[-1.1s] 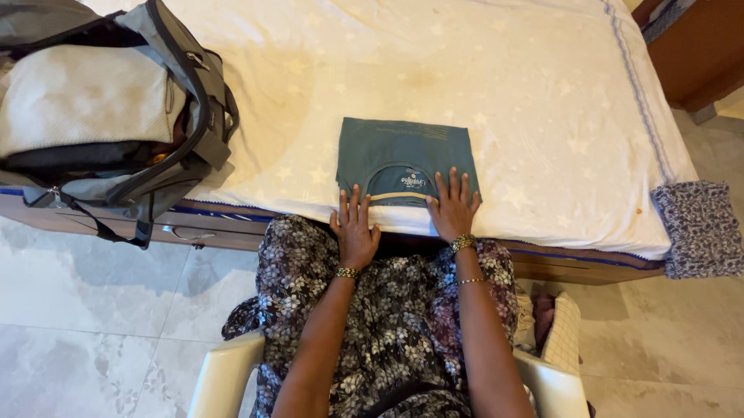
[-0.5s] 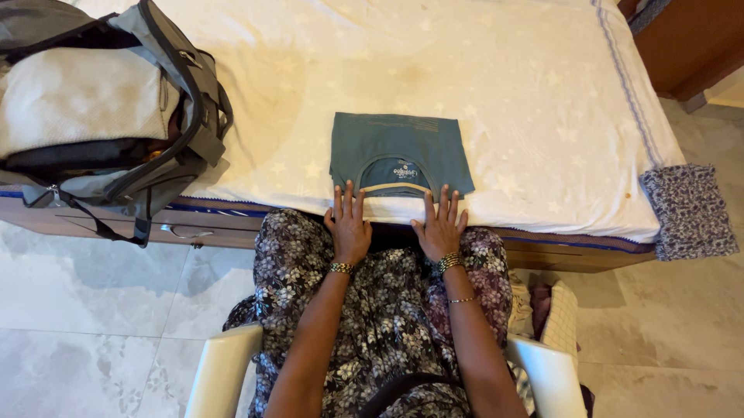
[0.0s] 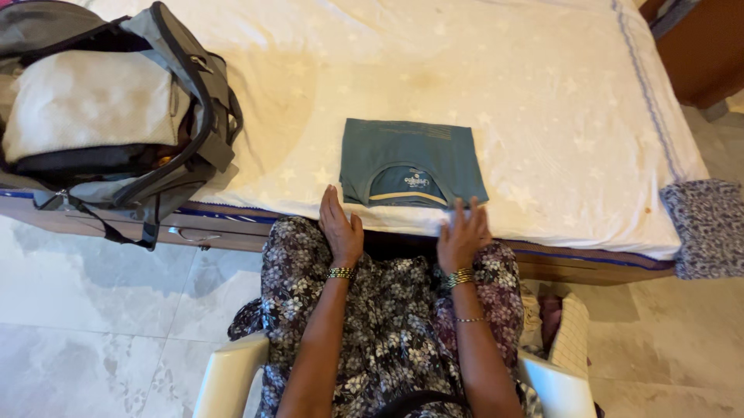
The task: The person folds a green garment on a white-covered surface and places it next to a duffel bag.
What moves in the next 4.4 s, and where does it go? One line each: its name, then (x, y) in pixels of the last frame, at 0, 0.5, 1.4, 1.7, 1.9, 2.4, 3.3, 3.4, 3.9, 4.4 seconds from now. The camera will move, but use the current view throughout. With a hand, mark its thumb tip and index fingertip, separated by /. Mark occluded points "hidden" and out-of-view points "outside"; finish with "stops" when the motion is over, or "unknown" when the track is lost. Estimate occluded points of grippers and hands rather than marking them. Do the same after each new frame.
left hand: (353, 215)/(333, 187) (351, 195)/(341, 190) (343, 195)/(341, 194) (361, 200)/(357, 190) (357, 199)/(352, 189) (362, 202)/(357, 193) (368, 208)/(364, 192) (366, 206)/(360, 189) (361, 209)/(366, 186) (361, 210)/(359, 189)
right hand: (444, 219)/(459, 199) (466, 221)/(476, 205) (466, 221)/(477, 206) (465, 219)/(476, 204) (465, 219)/(476, 204) (466, 218)/(477, 203) (465, 219)/(476, 203) (465, 219)/(476, 203) (472, 217)/(474, 203) (476, 215)/(476, 202)

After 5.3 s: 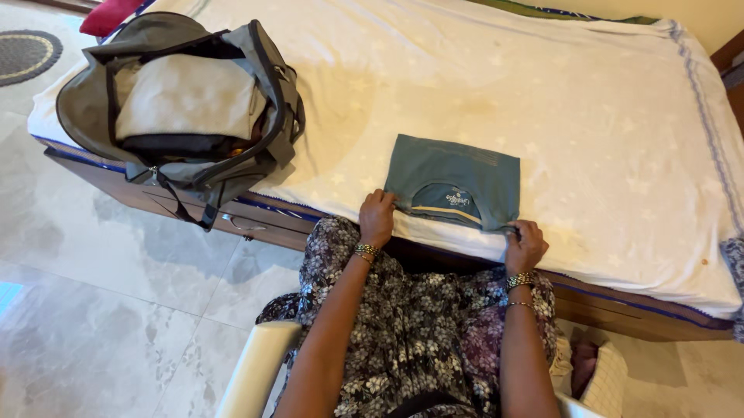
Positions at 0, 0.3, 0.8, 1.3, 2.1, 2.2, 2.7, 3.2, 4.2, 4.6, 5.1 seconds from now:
folded teal-green t-shirt: (453, 182) (453, 183) (454, 213) (480, 207) (462, 192) (463, 189) (460, 189) (463, 191) (455, 191) (453, 188) (451, 186)
left hand: (393, 206)/(393, 200) (393, 212)/(393, 204) (384, 217)/(386, 210) (406, 145)/(406, 145) (423, 194)/(422, 176) (421, 193)/(421, 175) (419, 195)/(419, 179) (412, 166)/(398, 145) (403, 149)/(400, 148) (405, 149)/(397, 141) (442, 184)/(441, 169)
right hand: (506, 232)/(510, 224) (502, 238)/(506, 230) (526, 247)/(526, 245) (578, 171)/(579, 170) (514, 216)/(517, 204) (513, 215)/(516, 202) (511, 217)/(515, 205) (520, 195)/(531, 188) (513, 181)/(519, 182) (517, 178)/(527, 176) (484, 181)/(504, 166)

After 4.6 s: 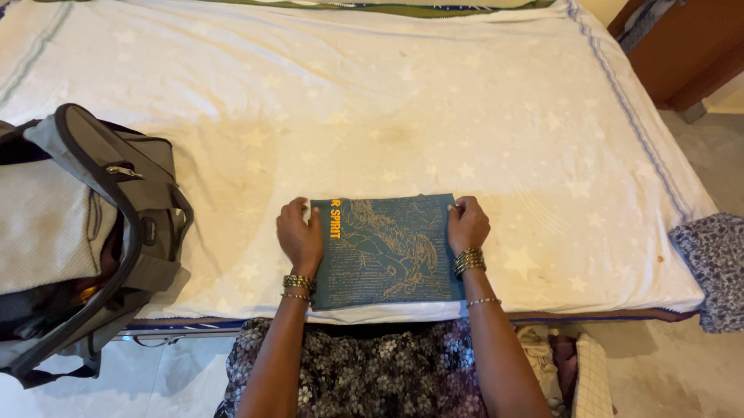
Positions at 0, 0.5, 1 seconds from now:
left hand: (318, 210)/(305, 200) (369, 245)/(365, 222) (351, 229)/(340, 207)
right hand: (452, 206)/(461, 201) (417, 219)/(435, 196) (416, 212)/(431, 189)

